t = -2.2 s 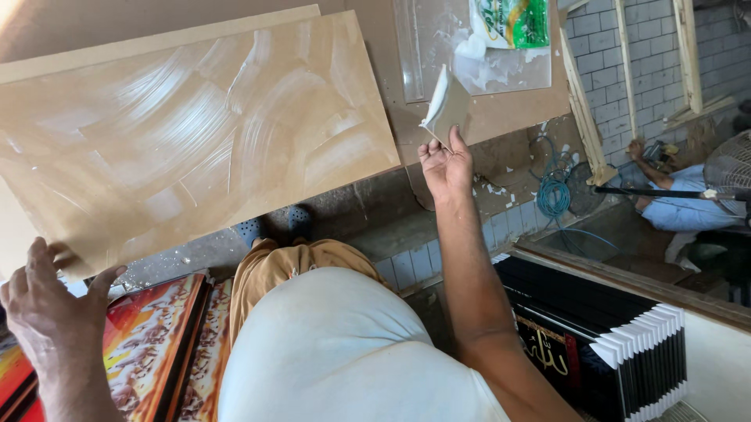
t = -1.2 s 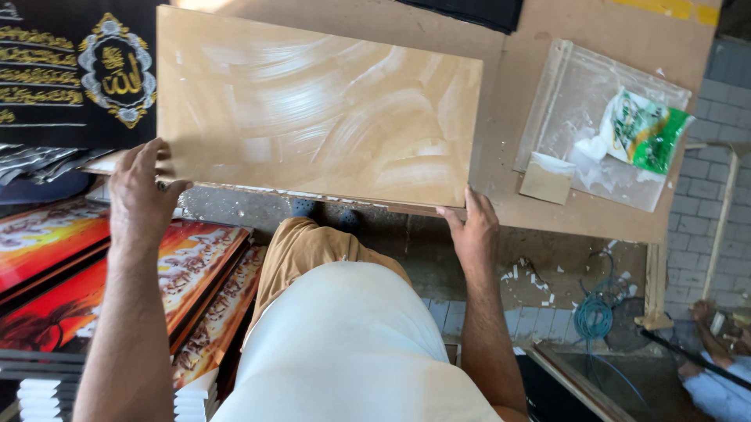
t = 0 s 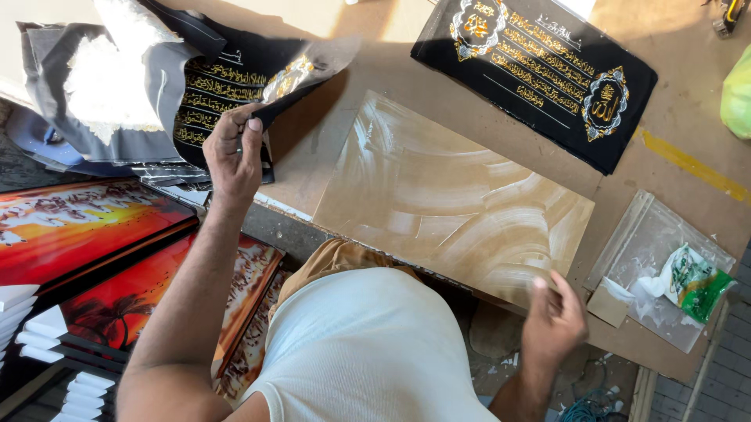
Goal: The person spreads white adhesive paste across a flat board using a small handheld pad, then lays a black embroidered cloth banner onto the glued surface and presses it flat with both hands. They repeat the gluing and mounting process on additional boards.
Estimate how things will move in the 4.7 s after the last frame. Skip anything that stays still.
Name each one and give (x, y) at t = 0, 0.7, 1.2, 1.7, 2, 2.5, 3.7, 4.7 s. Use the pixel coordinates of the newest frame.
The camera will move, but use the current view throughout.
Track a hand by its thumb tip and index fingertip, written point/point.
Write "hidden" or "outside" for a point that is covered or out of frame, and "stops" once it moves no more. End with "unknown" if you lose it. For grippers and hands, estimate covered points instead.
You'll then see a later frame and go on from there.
black embroidered cloth banner: (229, 82) (237, 191) (479, 376) outside (525, 410) (463, 327) (467, 217) (467, 211)
left hand: (261, 123)/(263, 119) (322, 324)/(287, 268) (329, 330)/(326, 306) (470, 380)/(492, 376) (412, 333)/(415, 325) (329, 286)/(326, 277) (382, 94)/(381, 86) (385, 81)/(378, 88)
right hand: (536, 282)/(549, 273) (315, 287)/(303, 271) outside outside outside (591, 360)/(594, 354) (595, 207)/(601, 205) (598, 202)/(600, 204)

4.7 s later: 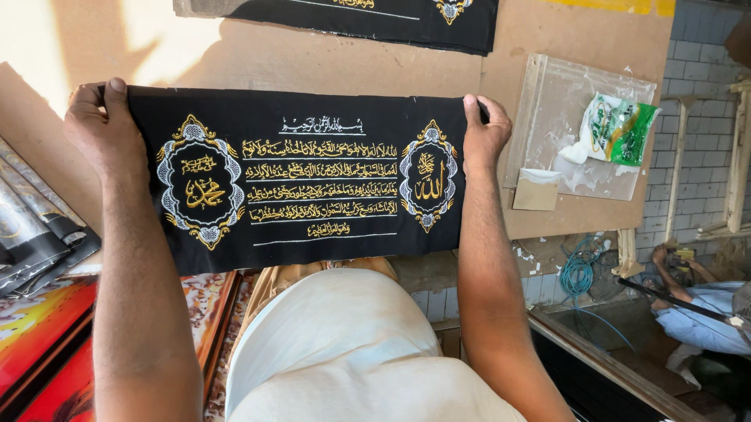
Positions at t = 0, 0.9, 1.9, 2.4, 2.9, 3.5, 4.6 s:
left hand: (113, 72)/(117, 84) (117, 163)/(141, 167) (122, 191)/(138, 210) (123, 118)/(122, 139) (114, 114)/(124, 140) (114, 107)/(133, 128) (114, 102)/(127, 126)
right hand: (467, 95)/(472, 95) (474, 169)/(465, 181) (474, 199)/(472, 215) (485, 125)/(478, 147) (481, 124)/(478, 148) (475, 121)/(467, 142) (413, 154)/(464, 115)

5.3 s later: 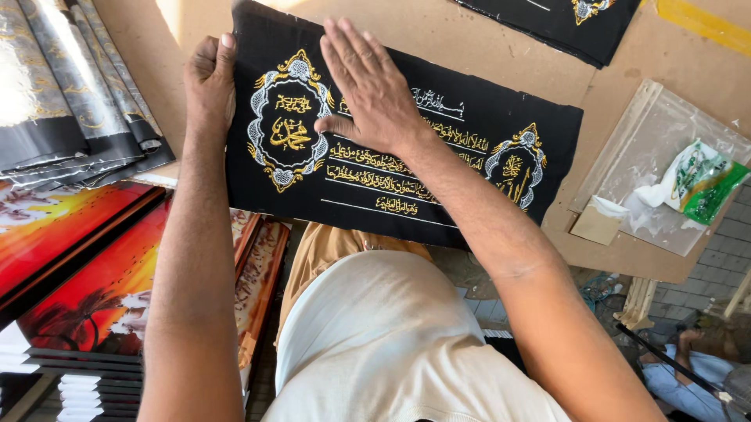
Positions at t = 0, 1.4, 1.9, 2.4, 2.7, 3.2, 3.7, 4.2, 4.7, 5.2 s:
black embroidered cloth banner: (401, 150) (393, 145) (393, 146) (389, 150) (388, 148) (404, 150) (412, 160) (415, 158) (414, 159) (422, 160)
left hand: (232, 14)/(235, 51) (211, 160)/(211, 192) (214, 160)/(216, 194) (201, 156)/(210, 158) (199, 160)/(205, 162) (197, 164)/(200, 170) (375, 147)/(362, 127) (494, 169)/(471, 113) (484, 171)/(469, 120) (560, 203)/(549, 144)
right hand: (311, 146)/(319, 50) (271, 134)/(270, 61) (270, 140)/(272, 66) (255, 213)/(232, 126) (222, 143)/(234, 46) (368, 196)/(394, 122) (608, 164)/(570, 165) (557, 189)/(542, 199) (550, 188)/(529, 197) (548, 189)/(527, 200)

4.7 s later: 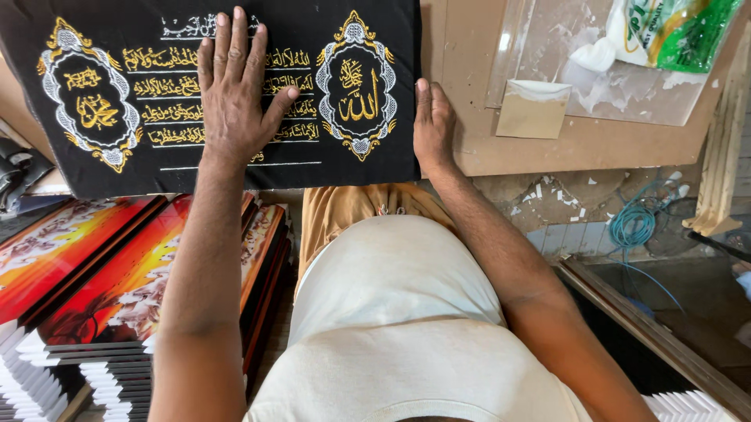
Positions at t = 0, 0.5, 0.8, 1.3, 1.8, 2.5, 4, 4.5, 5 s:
left hand: (296, 85)/(254, 28) (409, 95)/(372, 24) (423, 96)/(388, 19) (427, 98)/(390, 21) (419, 179)/(430, 131) (345, 145)/(294, 97) (110, 141)/(24, 110) (105, 142)/(25, 114) (90, 139)/(11, 110)
right hand: (422, 83)/(417, 103) (421, 84)/(416, 106) (445, 22)/(421, 29) outside/(412, 11) outside (335, 62)/outside (327, 135)/(378, 78) (179, 165)/(178, 86) (303, 60)/outside

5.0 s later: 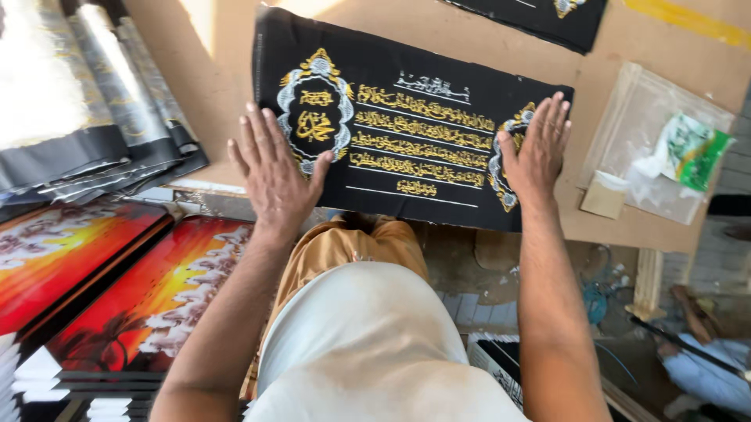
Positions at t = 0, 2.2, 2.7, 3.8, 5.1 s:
black embroidered cloth banner: (419, 135) (422, 139) (402, 144) (420, 139) outside
left hand: (331, 151)/(262, 111) (317, 71)/(284, 17) (264, 170)/(257, 170) (254, 171)/(248, 170) (386, 211)/(369, 187)
right hand: (502, 130)/(554, 98) (518, 218)/(575, 204) (497, 233)/(551, 211) (531, 230)/(537, 230) (573, 18)/(566, 15)

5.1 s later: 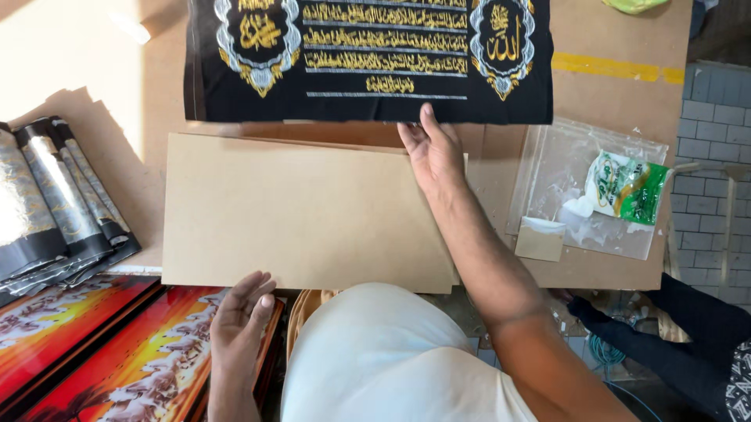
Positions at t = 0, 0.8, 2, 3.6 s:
black embroidered cloth banner: (381, 33) (377, 24) (428, 41) hidden
rectangular tan board: (307, 213) (307, 213) (313, 209) (341, 209)
left hand: (268, 299)/(259, 274) (253, 337)/(253, 329) (195, 300)/(132, 265) (229, 268)/(224, 251)
right hand: (426, 105)/(422, 102) (390, 81)/(389, 82) (434, 207)/(461, 174) (446, 275)/(464, 259)

